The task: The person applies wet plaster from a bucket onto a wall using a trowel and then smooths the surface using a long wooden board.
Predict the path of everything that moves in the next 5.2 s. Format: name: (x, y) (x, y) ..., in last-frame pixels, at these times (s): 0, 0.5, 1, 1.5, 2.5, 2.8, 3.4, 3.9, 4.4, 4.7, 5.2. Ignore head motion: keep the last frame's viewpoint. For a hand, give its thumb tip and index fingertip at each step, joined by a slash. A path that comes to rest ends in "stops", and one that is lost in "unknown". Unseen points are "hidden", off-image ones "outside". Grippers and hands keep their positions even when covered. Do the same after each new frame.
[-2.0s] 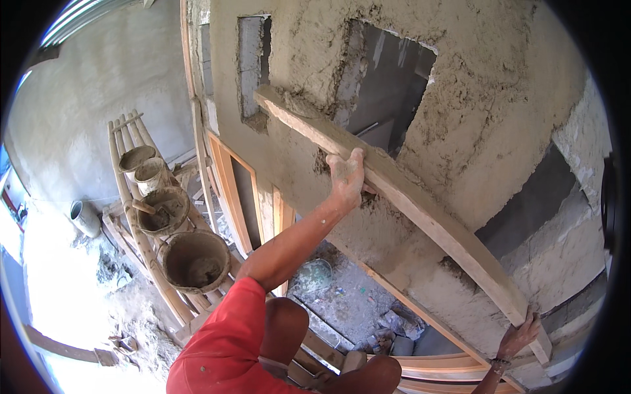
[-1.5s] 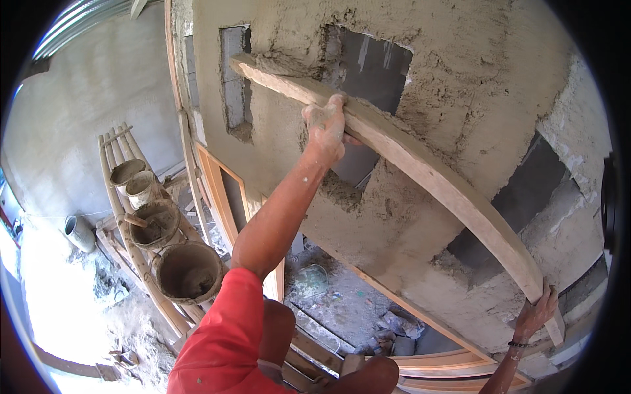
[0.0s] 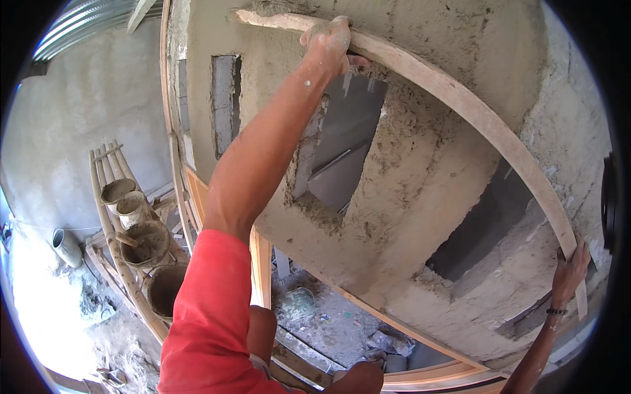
long wooden board: (449, 91) (471, 43) (523, 94) (509, 90) (487, 49) (455, 61) (501, 123) (429, 119) (415, 115) (421, 109) (452, 75)
left hand: (344, 18)/(334, 36) outside outside outside outside outside (298, 5)/(301, 27) (315, 18)/(303, 35) outside/(329, 14) outside/(334, 4) outside
right hand: (568, 254)/(582, 238) (586, 234)/(600, 218) (580, 230)/(593, 212) (571, 214)/(582, 187) (581, 230)/(598, 211) (572, 248)/(585, 219) (564, 267)/(588, 254) (558, 289)/(551, 291) (546, 298)/(559, 285) (553, 293)/(566, 280) (577, 270)/(584, 264)

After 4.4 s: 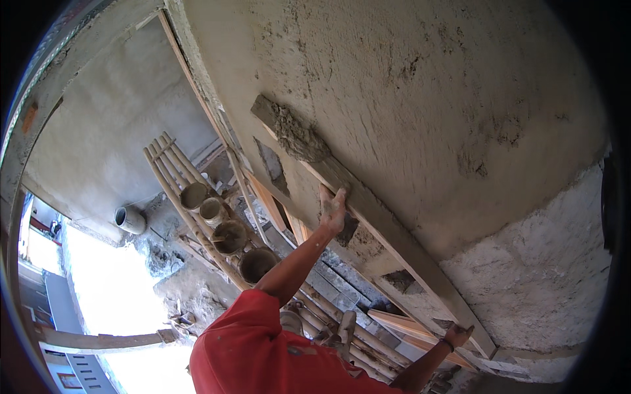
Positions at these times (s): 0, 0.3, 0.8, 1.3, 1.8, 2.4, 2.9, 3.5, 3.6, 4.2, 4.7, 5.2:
long wooden board: (385, 227) (390, 222) (423, 199) (394, 258) (359, 298) (311, 257) (355, 299) (419, 305) (422, 305) (409, 258) (413, 251) (427, 231)
left hand: (343, 187)/(335, 176) (349, 184)/(337, 172) (377, 170)/(365, 154) (337, 229)/(330, 216) (303, 268)/(313, 267) (275, 264)/(283, 262) (286, 271)/(298, 267) (326, 226)/(337, 224) (330, 226)/(340, 224) (360, 217)/(364, 215) (369, 215)/(369, 213) (381, 195)/(376, 189)
right hand: (460, 325)/(474, 323) (466, 325)/(482, 324) (489, 325)/(501, 325) (498, 361)/(499, 357) (512, 382)/(521, 374) (304, 265)/(311, 239) (474, 333)/(481, 305) (488, 361)/(490, 354) (490, 355)/(490, 348) (500, 334)/(498, 325) (504, 334)/(506, 330) (521, 335)/(519, 328)

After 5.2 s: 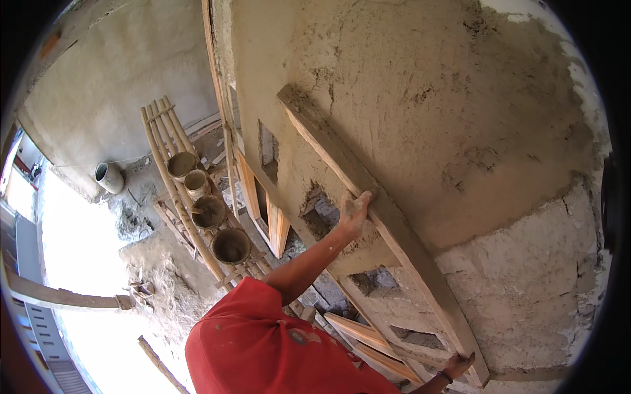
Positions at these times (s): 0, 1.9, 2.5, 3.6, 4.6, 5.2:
long wooden board: (399, 236) (417, 253) (411, 245) (462, 179) (498, 125) (508, 154)
left hand: (367, 191)/(363, 187) (339, 136)/(344, 135) (371, 176)/(362, 171) (405, 101)/(398, 105) (423, 21)/(410, 33) (450, 48)/(438, 57)
right hand: (474, 353)/(473, 346) (461, 342)/(462, 336) (473, 360)/(471, 365) (520, 348)/(534, 347) (542, 339)/(558, 335) (545, 348)/(559, 344)

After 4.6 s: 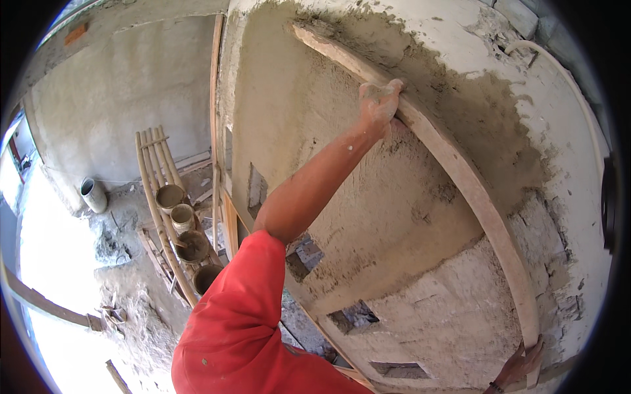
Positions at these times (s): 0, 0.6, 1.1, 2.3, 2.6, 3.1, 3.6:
long wooden board: (458, 165) (469, 189) (491, 124) (487, 115) (482, 120) (353, 272) (307, 306)
left hand: (400, 84)/(390, 94) (419, 106)/(410, 114) (415, 34)/(409, 43) (417, 26)/(414, 35) (399, 22)/(399, 32) (298, 207)/(305, 209) (256, 269)/(266, 269)
right hand: (527, 345)/(544, 337) (533, 353)/(548, 346) (563, 323)/(578, 314) (557, 324)/(572, 317) (554, 330)/(569, 322) (470, 387)/(492, 367) (462, 385)/(475, 355)

